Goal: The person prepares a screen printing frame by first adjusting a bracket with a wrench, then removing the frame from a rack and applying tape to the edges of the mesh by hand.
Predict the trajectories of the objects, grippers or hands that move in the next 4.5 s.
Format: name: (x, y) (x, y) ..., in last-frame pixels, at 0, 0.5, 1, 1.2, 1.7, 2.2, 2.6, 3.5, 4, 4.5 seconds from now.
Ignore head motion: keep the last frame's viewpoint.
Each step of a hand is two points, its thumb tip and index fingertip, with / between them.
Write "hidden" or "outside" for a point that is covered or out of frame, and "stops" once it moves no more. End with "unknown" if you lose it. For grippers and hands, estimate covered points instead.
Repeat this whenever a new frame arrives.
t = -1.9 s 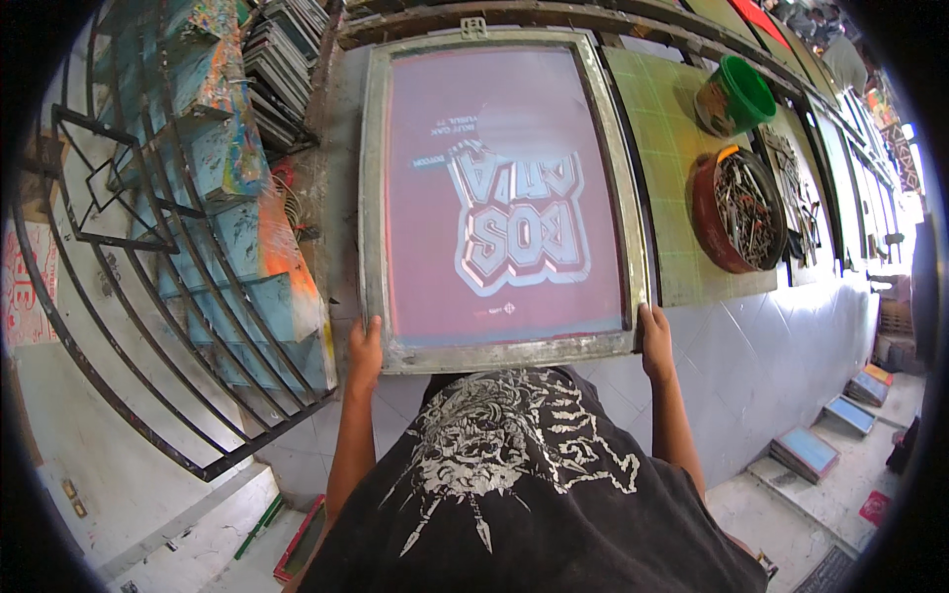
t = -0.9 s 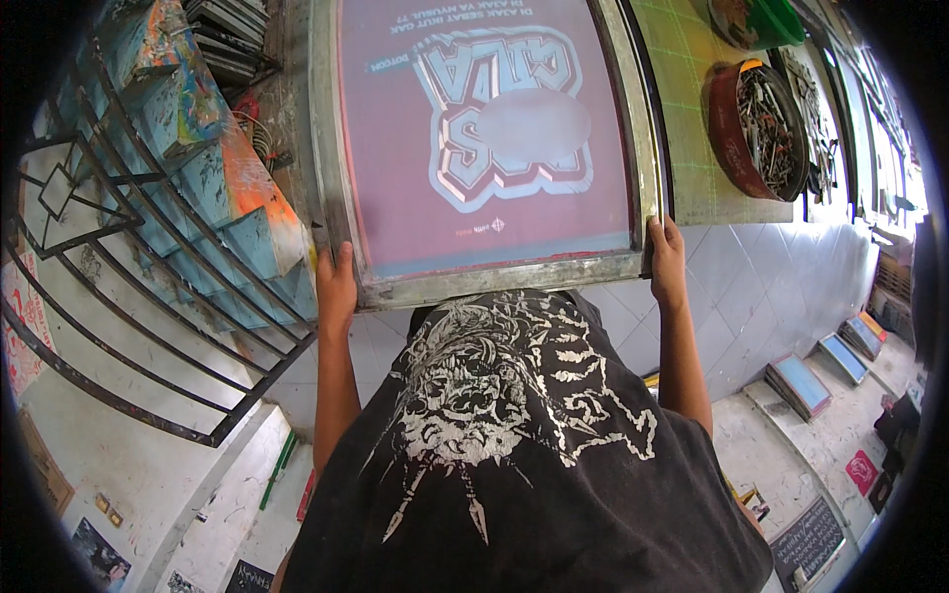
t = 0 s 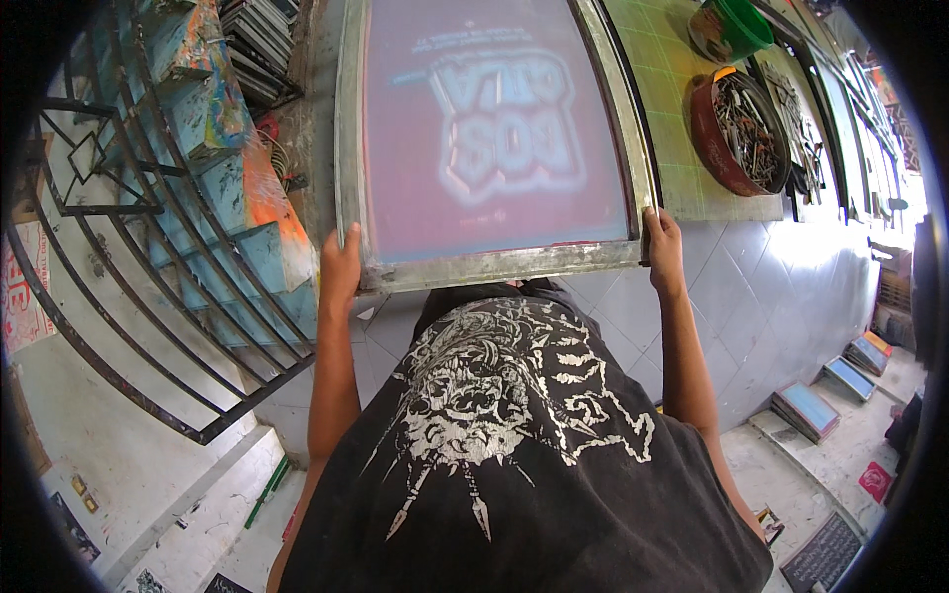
metal screen printing frame with red underside: (486, 113) (480, 114) (473, 106) (460, 67) outside (435, 117) (473, 101) (465, 63) (466, 76) (472, 68)
left hand: (353, 224)/(355, 229) (335, 232)/(340, 234) (293, 243)/(301, 229) (268, 242)/(269, 230) (196, 232)/(218, 217) (297, 262)/(313, 275) (337, 226)/(342, 246) (330, 175)/(339, 204) (324, 180)/(331, 187) (432, 165)/(416, 151)
right hand: (647, 209)/(636, 217) (656, 215)/(642, 218) (681, 227)/(663, 228) (674, 243)/(666, 233) (570, 359)/(601, 304) (603, 261)/(599, 251) (625, 220)/(619, 224) (621, 169)/(624, 172) (607, 167)/(607, 171) (638, 238)/(638, 227)

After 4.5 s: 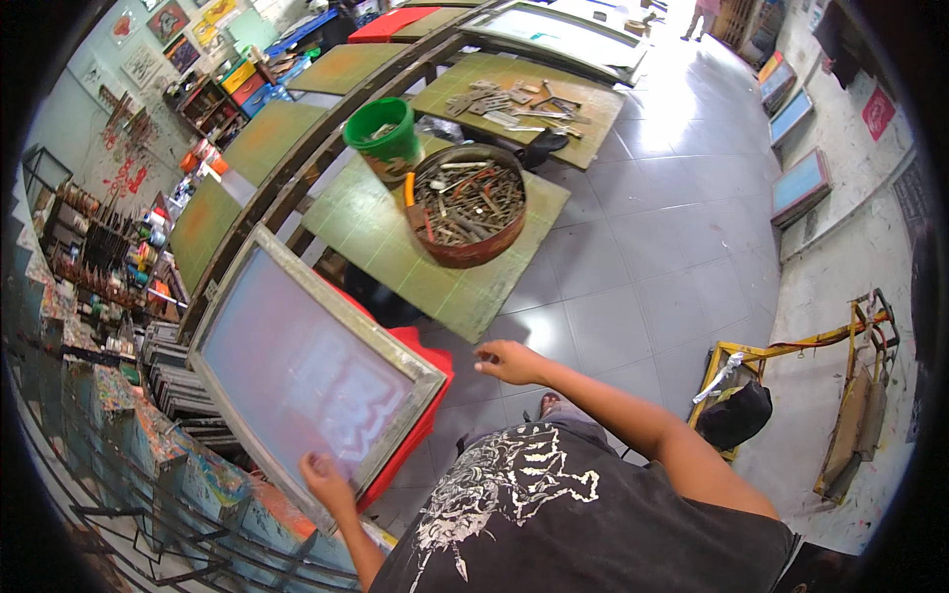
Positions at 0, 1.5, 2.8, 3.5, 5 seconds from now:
metal screen printing frame with red underside: (304, 371) (326, 319) stops
metal screen printing frame with teal ink patch: (560, 37) (560, 37) (599, 32) (698, 47) (710, 5)
squeegee with metal handle and yellow blade: hidden (620, 63) (656, 81) (747, 105) (717, 30)
left hand: (328, 455)/(317, 452) (604, 78)/(595, 89) (630, 90)/(621, 108) (719, 104)/(706, 123) (697, 21)/(700, 30)
right hand: (479, 368)/(480, 354) (724, 136)/(722, 143) (656, 41)/(656, 50) (761, 83)/(756, 85) (745, 33)/(745, 38)

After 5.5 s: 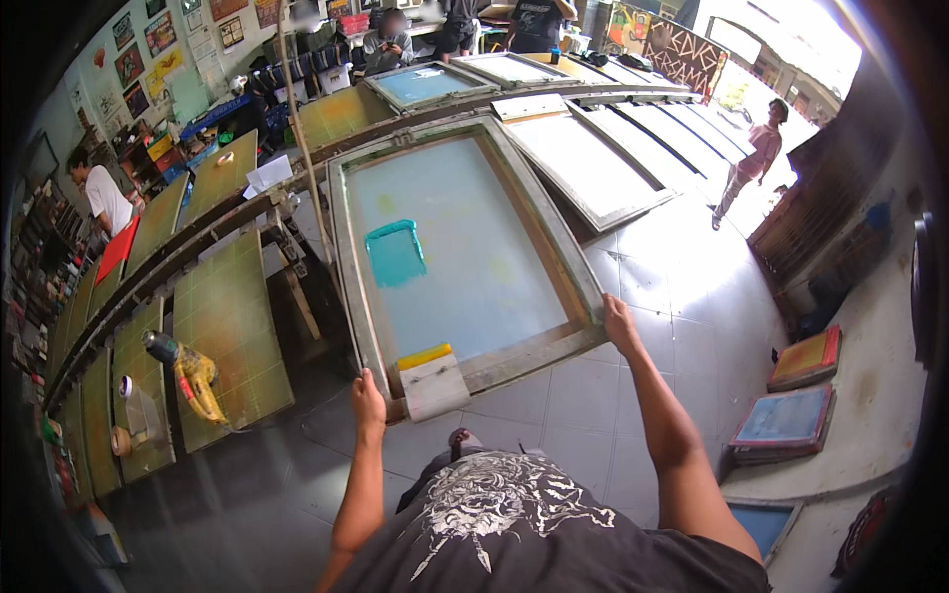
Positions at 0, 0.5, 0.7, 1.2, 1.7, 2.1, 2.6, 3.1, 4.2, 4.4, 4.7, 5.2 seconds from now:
metal screen printing frame with teal ink patch: (463, 255) (454, 206) (458, 203) (460, 203) (452, 209) (450, 204) (450, 204) (450, 204) hidden hidden hidden hidden
squeegee with metal handle and yellow blade: (432, 381) (446, 306) (449, 300) (452, 298) (451, 297) (459, 277) (459, 277) hidden hidden hidden hidden hidden
left hand: (362, 368)/(373, 388) (384, 301)/(393, 318) (391, 290)/(396, 310) (397, 286)/(398, 303) (403, 276)/(390, 294) (506, 405)/(502, 336) unknown
right hand: (606, 295)/(601, 309) (580, 223)/(576, 241) (577, 218)/(578, 237) (562, 228)/(571, 220) (561, 228)/(569, 215) (500, 247)/(486, 224) (396, 575)/(380, 576) outside (138, 564)/(141, 560) (120, 559)/(122, 555) (111, 551)/(113, 545) unknown

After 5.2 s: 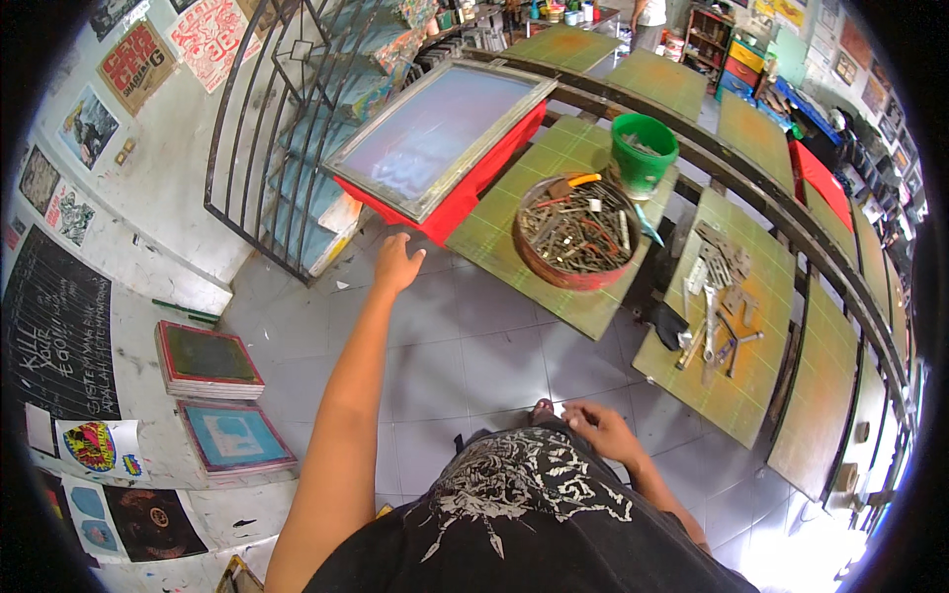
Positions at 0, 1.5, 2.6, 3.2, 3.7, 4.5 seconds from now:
metal screen printing frame with red underside: (440, 133) outside (762, 252) (816, 339) (798, 387) (799, 398)
left hand: (420, 252)/(403, 238) (310, 100)/(323, 106) (631, 389)/(599, 430) (720, 305)/(706, 308) (736, 351)/(721, 355) (755, 359)/(737, 365)
right hand: (569, 423)/(566, 408) (224, 101)/(253, 48) (868, 473)/(867, 423) (830, 442)/(819, 429) (801, 477)/(783, 468) (804, 478)/(781, 478)

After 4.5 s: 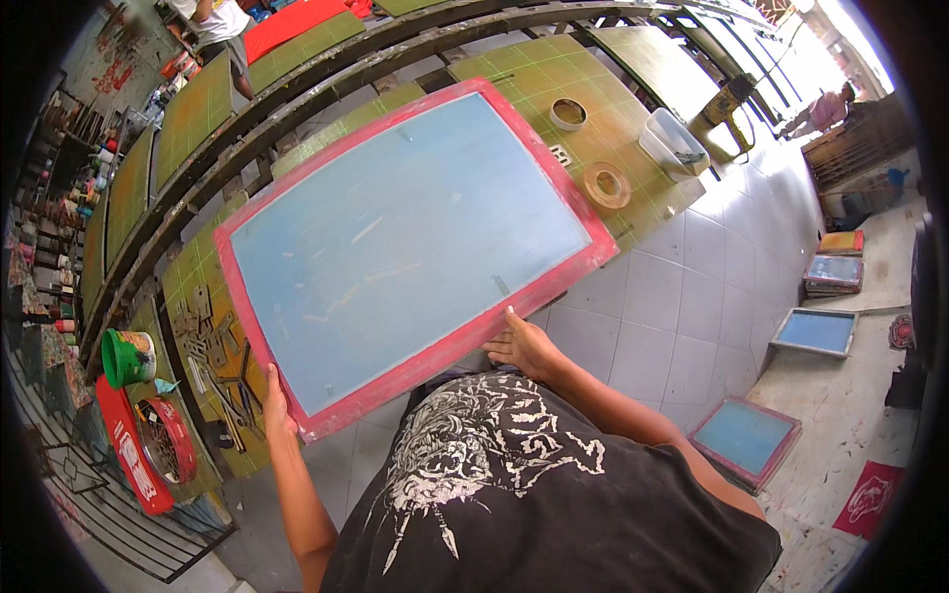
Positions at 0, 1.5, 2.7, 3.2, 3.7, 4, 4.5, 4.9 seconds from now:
metal screen printing frame with red underside: (408, 245) (414, 226) (400, 231) stops
left hand: (270, 362)/(289, 359) (309, 356)/(296, 342) (338, 360)/(335, 357) (337, 360)/(331, 357) (403, 391)/(400, 385) (349, 423)/(354, 422) (336, 387)/(326, 380) (345, 388)/(329, 376)
right hand: (507, 307)/(490, 326) (540, 234)/(534, 217) (526, 261)/(523, 257) (551, 232)/(551, 235) (408, 378)/(397, 377) (358, 359)/(352, 350) (359, 350)/(339, 340) (349, 372)/(331, 358)

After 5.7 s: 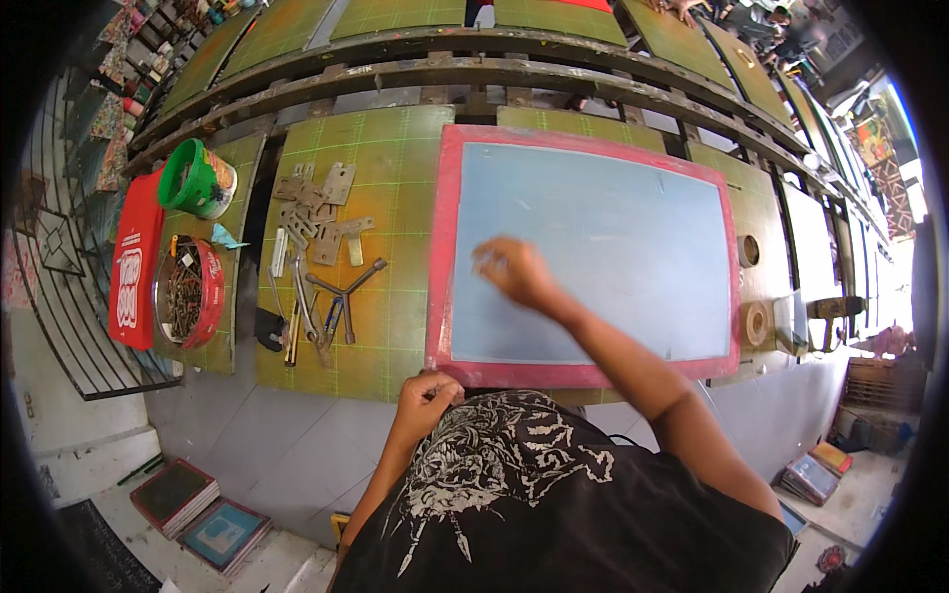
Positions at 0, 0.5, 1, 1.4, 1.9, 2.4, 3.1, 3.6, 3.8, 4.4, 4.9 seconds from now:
left hand: (455, 383)/(459, 391) (423, 384)/(432, 387) (415, 369)/(422, 371) (435, 362)/(446, 363) (454, 396)/(464, 402) (442, 393)/(445, 389) (425, 378)/(429, 378) (419, 376)/(422, 375) (429, 375)/(432, 370) (444, 369)/(444, 369) (470, 348)/(482, 343)
right hand: (481, 266)/(479, 254) (490, 157)/(493, 154) (459, 217)/(454, 212) (454, 380)/(448, 366) (653, 195)/(660, 189) (661, 190)/(666, 189) (661, 188)/(664, 184) (668, 185)/(670, 180) (670, 176)/(671, 170) (688, 152)/(693, 155) (496, 363)/(497, 346)

